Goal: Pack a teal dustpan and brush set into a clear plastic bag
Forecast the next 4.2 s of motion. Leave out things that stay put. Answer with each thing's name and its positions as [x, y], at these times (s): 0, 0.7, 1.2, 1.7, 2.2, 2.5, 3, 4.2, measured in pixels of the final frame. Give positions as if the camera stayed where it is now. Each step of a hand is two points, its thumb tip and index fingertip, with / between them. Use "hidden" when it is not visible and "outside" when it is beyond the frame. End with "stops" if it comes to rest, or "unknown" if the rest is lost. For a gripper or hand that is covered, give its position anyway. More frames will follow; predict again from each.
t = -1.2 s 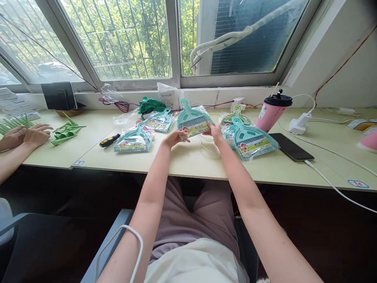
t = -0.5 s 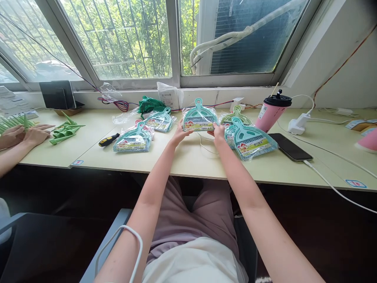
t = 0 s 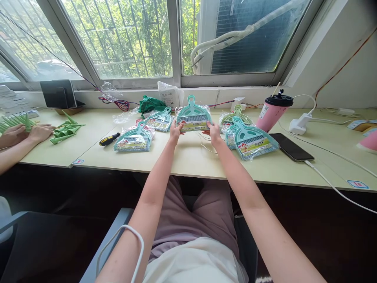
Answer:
bagged teal dustpan and brush set: [193, 117] [193, 116] [194, 117] [193, 116] [195, 118] [197, 118] [190, 116] [236, 116]
left hand: [184, 123]/[179, 119] [181, 120]/[179, 119] [178, 117]/[179, 121] [189, 124]/[179, 119] [193, 126]/[181, 119] [197, 129]/[183, 118] [186, 123]/[176, 118] [167, 129]/[161, 125]
right hand: [208, 122]/[205, 122] [209, 122]/[207, 121] [213, 117]/[206, 120] [208, 118]/[205, 120] [201, 126]/[207, 124] [198, 128]/[213, 121] [203, 122]/[207, 119] [240, 118]/[235, 116]

